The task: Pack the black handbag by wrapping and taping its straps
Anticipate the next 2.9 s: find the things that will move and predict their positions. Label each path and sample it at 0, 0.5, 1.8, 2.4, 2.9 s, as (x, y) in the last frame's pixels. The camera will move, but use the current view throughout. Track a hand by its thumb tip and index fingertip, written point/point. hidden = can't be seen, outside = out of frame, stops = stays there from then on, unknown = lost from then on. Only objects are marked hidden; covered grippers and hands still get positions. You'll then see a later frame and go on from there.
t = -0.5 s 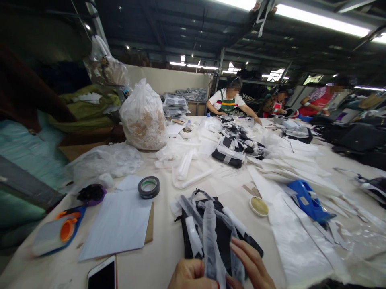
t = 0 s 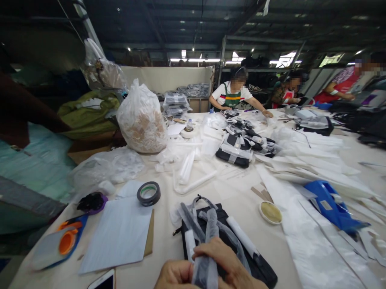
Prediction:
black handbag with wrapped straps: (220, 249) (222, 223) (222, 219) stops
right hand: (210, 278)/(199, 253) (209, 220)/(202, 222) (215, 211)/(210, 210) (216, 212)/(208, 207) (217, 213)/(211, 206)

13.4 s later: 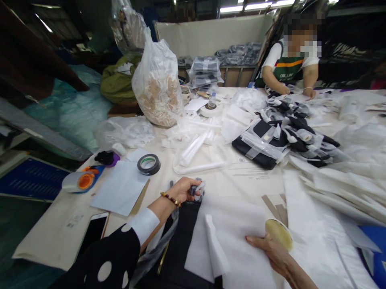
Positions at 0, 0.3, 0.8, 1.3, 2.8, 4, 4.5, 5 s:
white foam wrapping sheet: (229, 245) (226, 243) (214, 242) (185, 234) (184, 235) hidden (186, 231) (184, 232)
right hand: (245, 237)/(239, 230) (243, 240)/(236, 231) (229, 228)/(224, 223) (205, 222)/(202, 216) (212, 218)/(218, 208) unknown

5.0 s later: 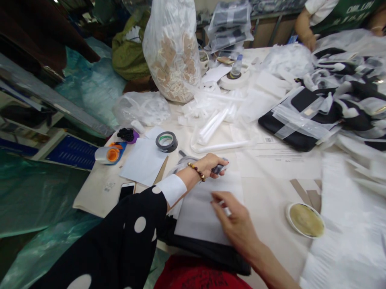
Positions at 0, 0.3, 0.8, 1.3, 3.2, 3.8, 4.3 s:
black handbag with wrapped straps: (203, 228) (203, 228) (203, 228) (204, 226) (206, 222) (198, 224) (195, 230)
white foam wrapping sheet: (206, 207) (206, 207) (204, 207) (204, 208) (194, 215) (194, 215) (199, 213)
right hand: (215, 205)/(211, 197) (240, 205)/(243, 206) (234, 200)/(239, 197) (231, 208)/(235, 202) (220, 188)/(221, 191) (192, 236)/(193, 227) (176, 230)/(177, 227)

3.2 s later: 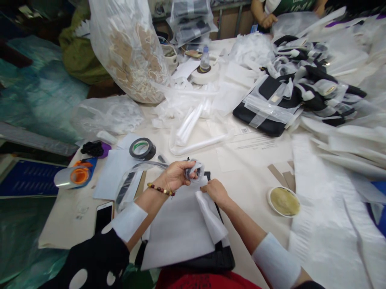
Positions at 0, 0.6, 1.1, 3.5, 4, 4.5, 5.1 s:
black handbag with wrapped straps: (187, 234) (179, 238) (178, 246) (176, 238) (174, 240) (176, 237) (177, 238)
white foam wrapping sheet: (180, 225) (176, 229) (183, 223) hidden hidden hidden (185, 218)
left hand: (196, 165)/(195, 169) (194, 183)/(194, 189) (191, 185)/(190, 192) (191, 179)/(192, 184) (189, 178)/(190, 184) stops
right hand: (204, 189)/(206, 192) (173, 255)/(175, 243) (159, 249)/(161, 244) unknown

